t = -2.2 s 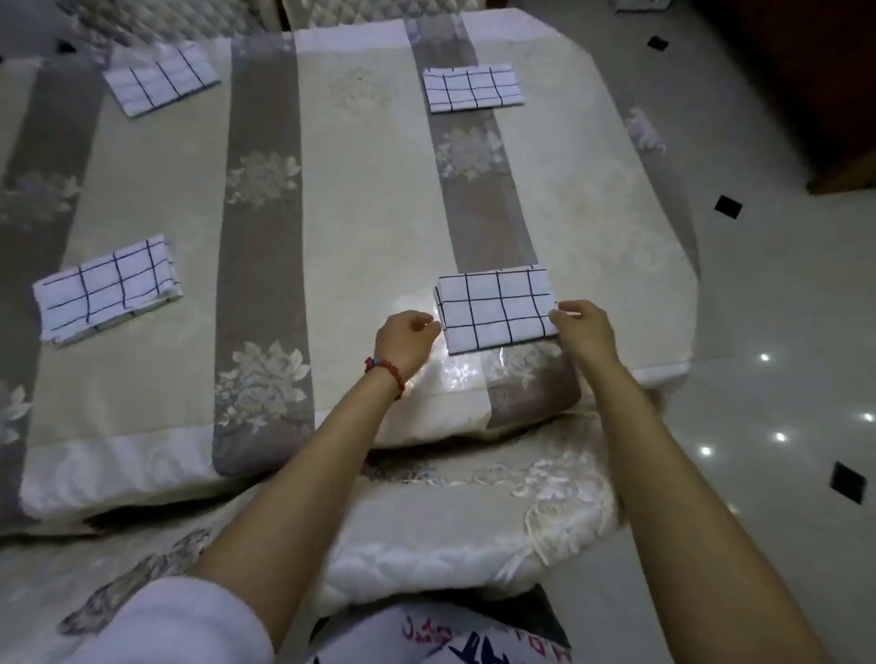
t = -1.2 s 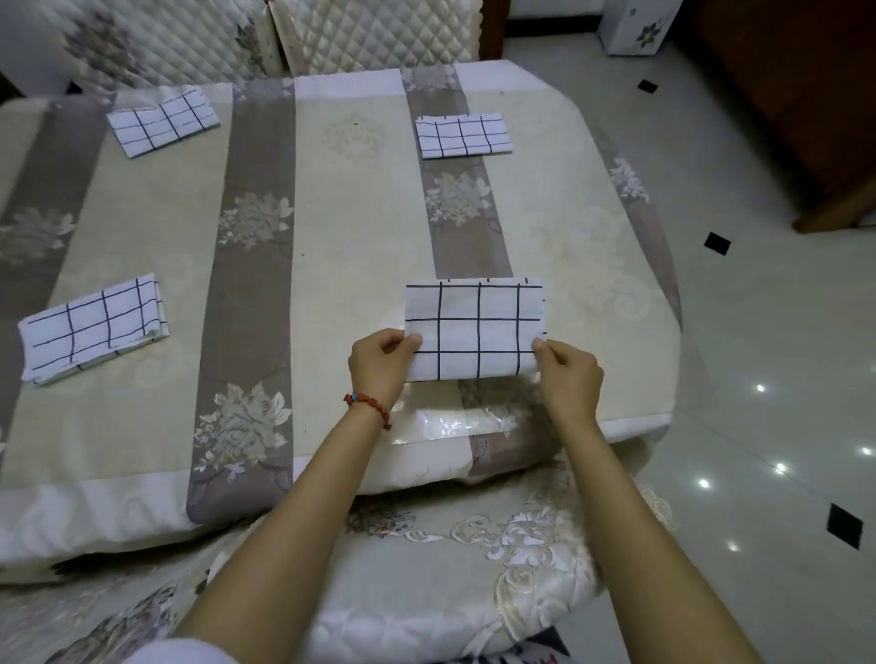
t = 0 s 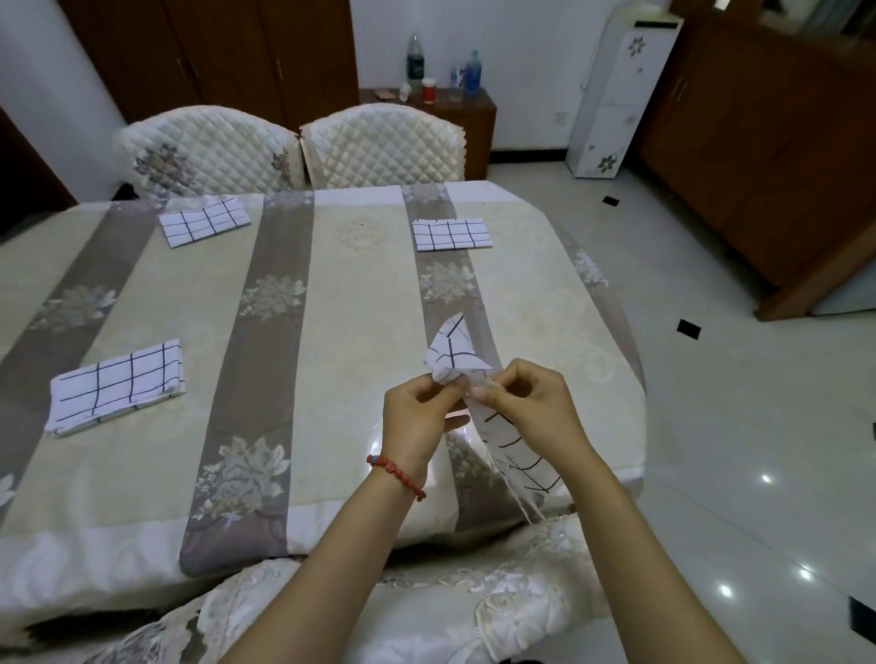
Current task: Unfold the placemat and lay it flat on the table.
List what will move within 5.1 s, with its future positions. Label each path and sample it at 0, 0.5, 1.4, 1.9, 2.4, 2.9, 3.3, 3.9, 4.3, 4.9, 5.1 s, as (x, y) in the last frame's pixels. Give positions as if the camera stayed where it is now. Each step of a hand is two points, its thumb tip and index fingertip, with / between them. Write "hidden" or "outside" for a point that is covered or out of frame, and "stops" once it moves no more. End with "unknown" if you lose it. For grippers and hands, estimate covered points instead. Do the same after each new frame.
white grid-patterned placemat: (490, 411) (487, 435) (492, 422) (445, 309) (441, 273) (447, 343) (445, 361) (447, 367) (439, 377) (447, 377) (447, 377)
left hand: (463, 375)/(473, 373) (414, 360)/(420, 385) (386, 341)/(392, 341) (335, 216)/(333, 218) (307, 276)/(319, 270) (324, 443)/(341, 417) (330, 397)/(327, 394) (327, 362)/(324, 364) (310, 381)/(307, 377) stops
right hand: (469, 389)/(490, 399) (499, 365)/(499, 377) (517, 357)/(528, 345) (568, 201)/(567, 208) (569, 279)/(562, 279) (543, 428)/(534, 416) (566, 386)/(559, 380) (545, 344)/(552, 351) (529, 346)/(534, 350) (471, 364)/(484, 342) (485, 358)/(501, 339)

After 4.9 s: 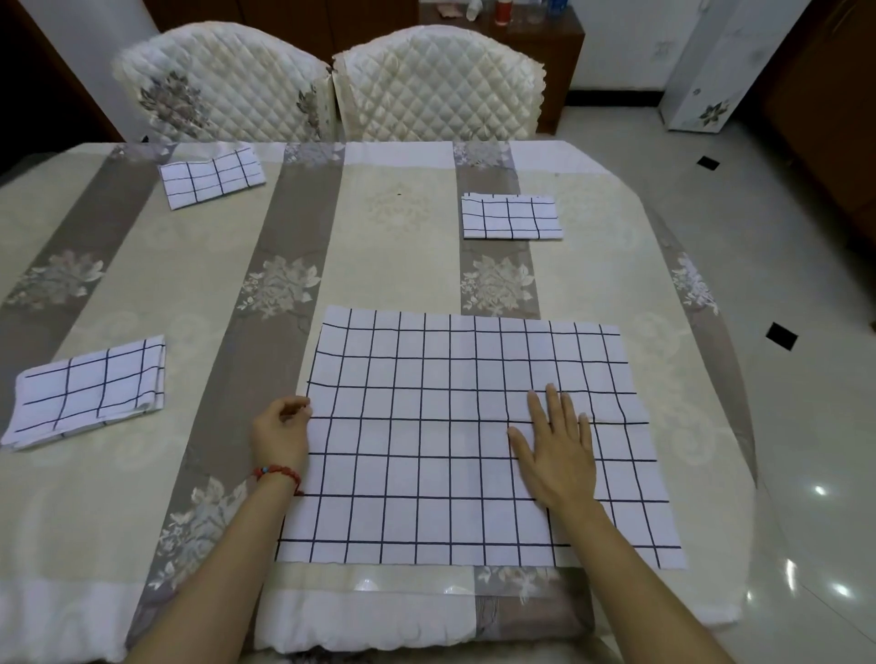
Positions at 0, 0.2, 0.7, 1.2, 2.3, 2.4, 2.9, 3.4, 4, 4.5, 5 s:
white grid-patterned placemat: (89, 392) (89, 392) (89, 392) (89, 392) (89, 392) (89, 392) (89, 392) (89, 392) (99, 387) (71, 400) (52, 437)
left hand: (307, 408)/(310, 402) (309, 408)/(310, 402) (348, 407)/(333, 383) (465, 438)/(448, 400) (389, 389)/(351, 365) (452, 390)/(433, 355) (411, 453)/(389, 412) (274, 443)/(258, 426) (109, 424)/(107, 392) (57, 424)/(76, 435) outside/(28, 459)
right hand: (516, 428)/(537, 388) (537, 417)/(560, 383) (506, 417)/(511, 379) (582, 370)/(604, 347) (506, 428)/(523, 392) (507, 429)/(522, 392) (509, 434)/(521, 393) (446, 439)/(456, 405) (181, 437)/(197, 423) (137, 447)/(158, 433) (57, 425)/(15, 449)

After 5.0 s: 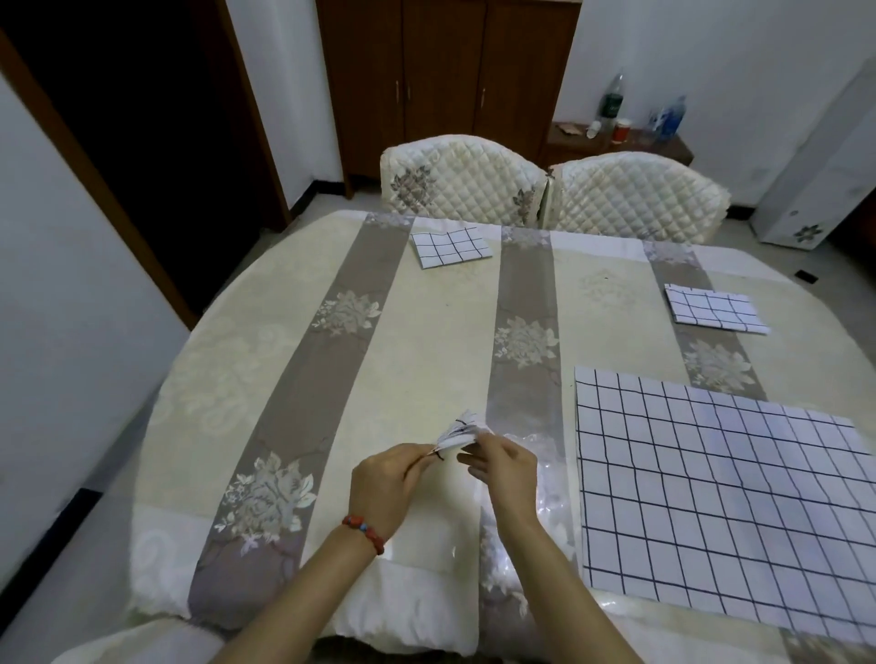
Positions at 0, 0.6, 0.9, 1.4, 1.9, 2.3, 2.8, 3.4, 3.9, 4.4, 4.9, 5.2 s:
white grid-patterned placemat: (457, 437) (455, 467) (461, 474) (439, 477) (442, 441) (438, 434) (505, 482) (461, 496) (460, 416) (470, 445) (493, 480) (491, 462)
left hand: (433, 452)/(435, 451) (454, 451)/(459, 438) (409, 415)/(412, 450) (401, 400)/(407, 426) (408, 352)/(418, 383) (323, 377)/(314, 369) (468, 432)/(465, 462) (495, 444)/(498, 418) (399, 352)/(406, 365) (495, 410)/(456, 372) (501, 411)/(513, 426) (434, 390)/(443, 405)
right hand: (475, 428)/(462, 441) (464, 446)/(470, 461) (515, 434)/(523, 453) (573, 422)/(575, 404) (505, 446)/(486, 437) (519, 420)/(528, 443) (469, 458)/(518, 457) (489, 433)/(489, 430) (583, 447)/(597, 470) (526, 420)/(533, 421) (502, 429)/(509, 445) (548, 397)/(571, 446)

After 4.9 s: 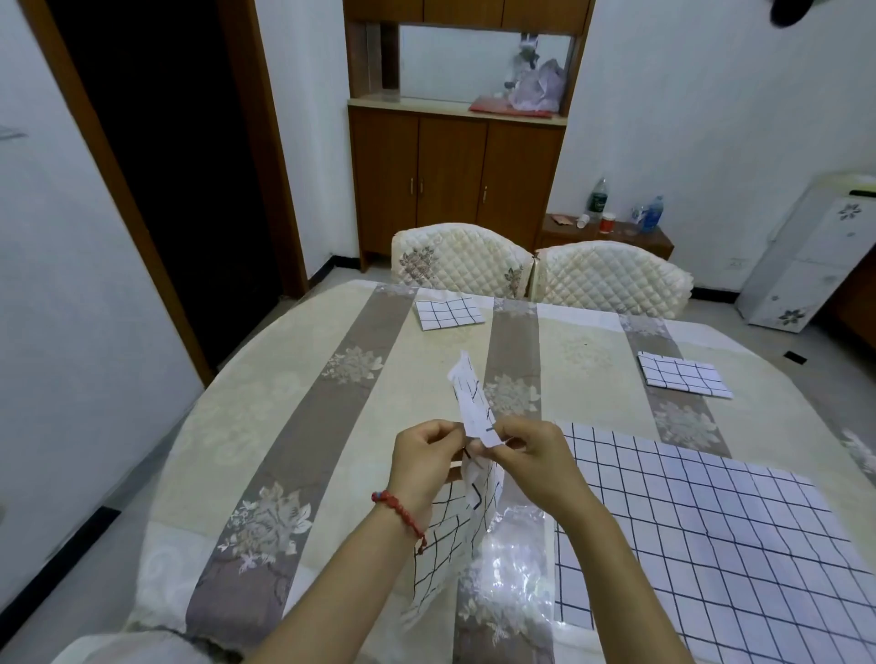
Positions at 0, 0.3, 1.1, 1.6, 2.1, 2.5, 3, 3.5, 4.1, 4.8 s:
white grid-patterned placemat: (461, 486) (461, 472) (415, 403) (408, 388) (411, 457) (410, 479) (410, 485) (404, 496) stops
left hand: (469, 428)/(478, 438) (419, 413)/(424, 423) (277, 299)/(285, 301) (247, 342)/(252, 336) (241, 481)/(243, 477) (244, 481)/(239, 473) (244, 493)/(240, 490) (320, 460)/(319, 440) (361, 469)/(358, 443) (361, 470)/(359, 444)
right hand: (468, 440)/(471, 448) (507, 418)/(519, 450) (533, 307)/(536, 329) (543, 401)/(533, 395) (528, 547)/(500, 517) (527, 544)/(521, 535) (512, 560)/(507, 575) (450, 480)/(470, 473) (438, 483)/(468, 463) (394, 442)/(405, 422)

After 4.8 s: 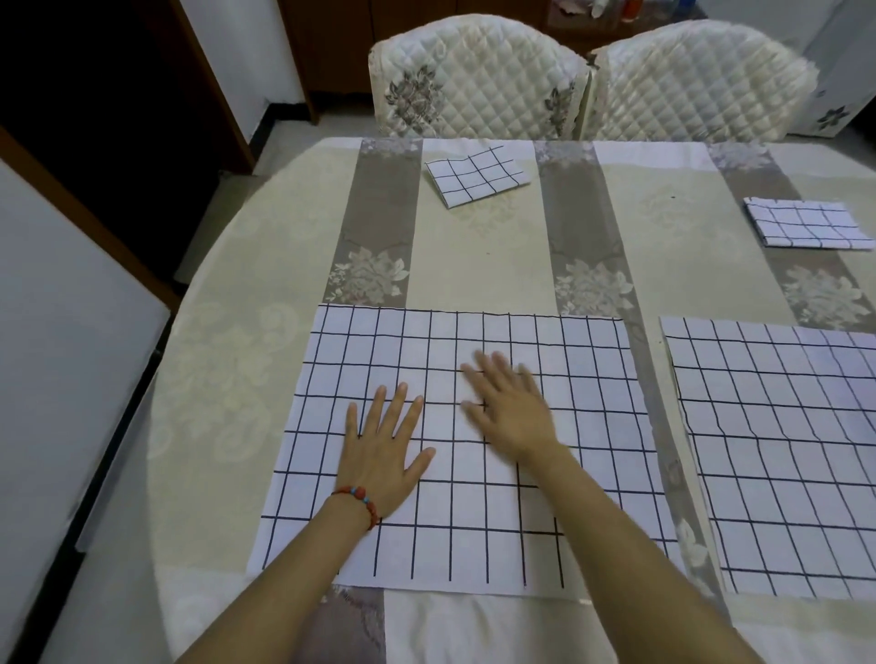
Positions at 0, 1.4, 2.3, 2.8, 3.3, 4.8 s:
left hand: (427, 438)/(410, 397) (422, 356)/(401, 320) (228, 546)/(206, 492) outside outside (15, 201)/(3, 202)
right hand: (467, 396)/(468, 359) (570, 452)/(594, 415) (465, 462)/(480, 422) (42, 640)/(57, 579) outside (165, 267)/(179, 275)

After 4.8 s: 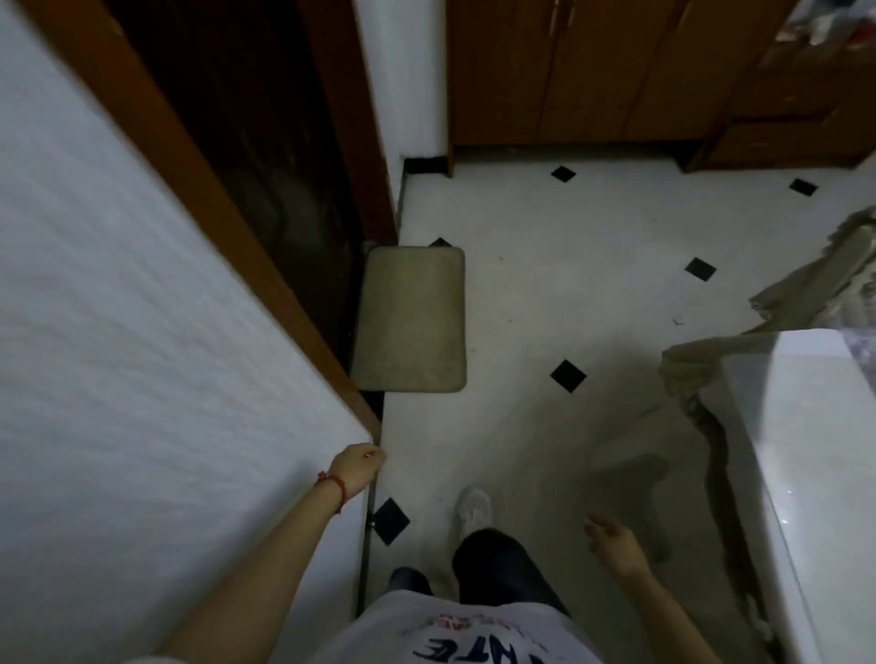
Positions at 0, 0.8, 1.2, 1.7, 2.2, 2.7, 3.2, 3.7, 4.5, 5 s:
left hand: (383, 451)/(386, 465) (522, 264)/(522, 269) (666, 195)/(662, 207) outside outside outside outside outside outside outside
right hand: (586, 533)/(586, 530) (659, 320)/(658, 324) (723, 310)/(724, 313) outside outside outside outside outside outside outside

